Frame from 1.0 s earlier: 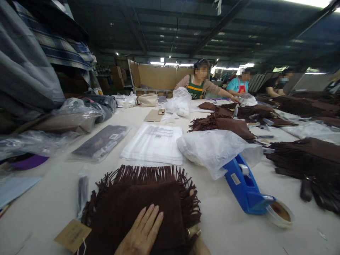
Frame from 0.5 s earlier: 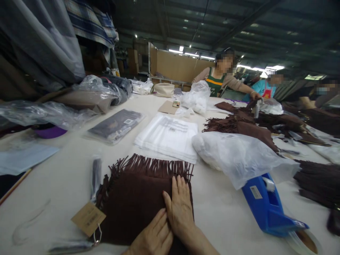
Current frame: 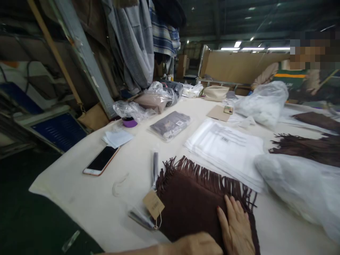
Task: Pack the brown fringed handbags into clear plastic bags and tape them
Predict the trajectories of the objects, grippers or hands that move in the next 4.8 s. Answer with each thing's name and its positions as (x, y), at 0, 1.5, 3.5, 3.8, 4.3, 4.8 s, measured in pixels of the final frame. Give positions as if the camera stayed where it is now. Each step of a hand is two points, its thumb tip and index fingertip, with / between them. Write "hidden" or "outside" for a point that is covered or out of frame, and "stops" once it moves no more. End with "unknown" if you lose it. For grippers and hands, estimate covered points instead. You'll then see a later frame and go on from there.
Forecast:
brown fringed handbag: (199, 209) (205, 216) (209, 206) (208, 209) (205, 217) (214, 194)
right hand: (226, 223)/(217, 207) (228, 223)/(218, 209) (223, 217)/(222, 199) (220, 217)/(219, 203) (293, 233)/(276, 230) (253, 196)/(244, 204)

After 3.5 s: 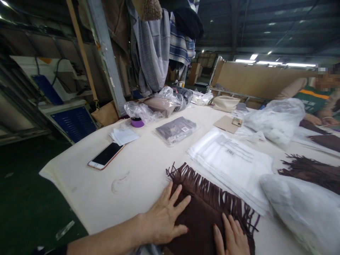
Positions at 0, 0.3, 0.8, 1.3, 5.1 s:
brown fringed handbag: (205, 220) (203, 223) (199, 230) (210, 208) (205, 213)
left hand: (185, 233)/(188, 197) outside/(203, 214) (170, 178)/(167, 182) (191, 175)/(195, 180) unknown
right hand: (218, 235)/(219, 215) (215, 234)/(216, 218) outside (253, 218)/(242, 224) outside/(280, 237)

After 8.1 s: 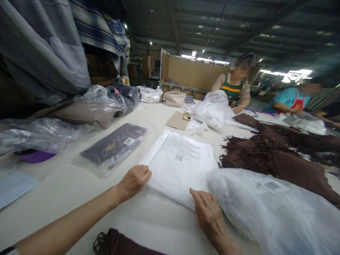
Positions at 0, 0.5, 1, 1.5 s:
clear plastic packing bag: (178, 166) (176, 172) (179, 177) (175, 186)
left hand: (144, 173)/(147, 179) (148, 209)/(145, 196) (154, 204)/(151, 204) (127, 190)/(126, 198)
right hand: (197, 201)/(189, 193) (193, 217)/(201, 220) (186, 234)/(206, 226) (197, 226)/(202, 234)

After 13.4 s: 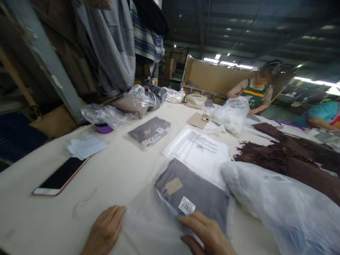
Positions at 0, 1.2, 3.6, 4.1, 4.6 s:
brown fringed handbag: (194, 195) (172, 178) (187, 189) (187, 189) (176, 196)
clear plastic packing bag: (181, 207) (170, 167) (191, 193) (191, 193) (181, 204)
left hand: (119, 214)/(126, 209) (139, 208)/(146, 187) unknown
right hand: (177, 222)/(167, 206) (198, 128)/(201, 133) unknown

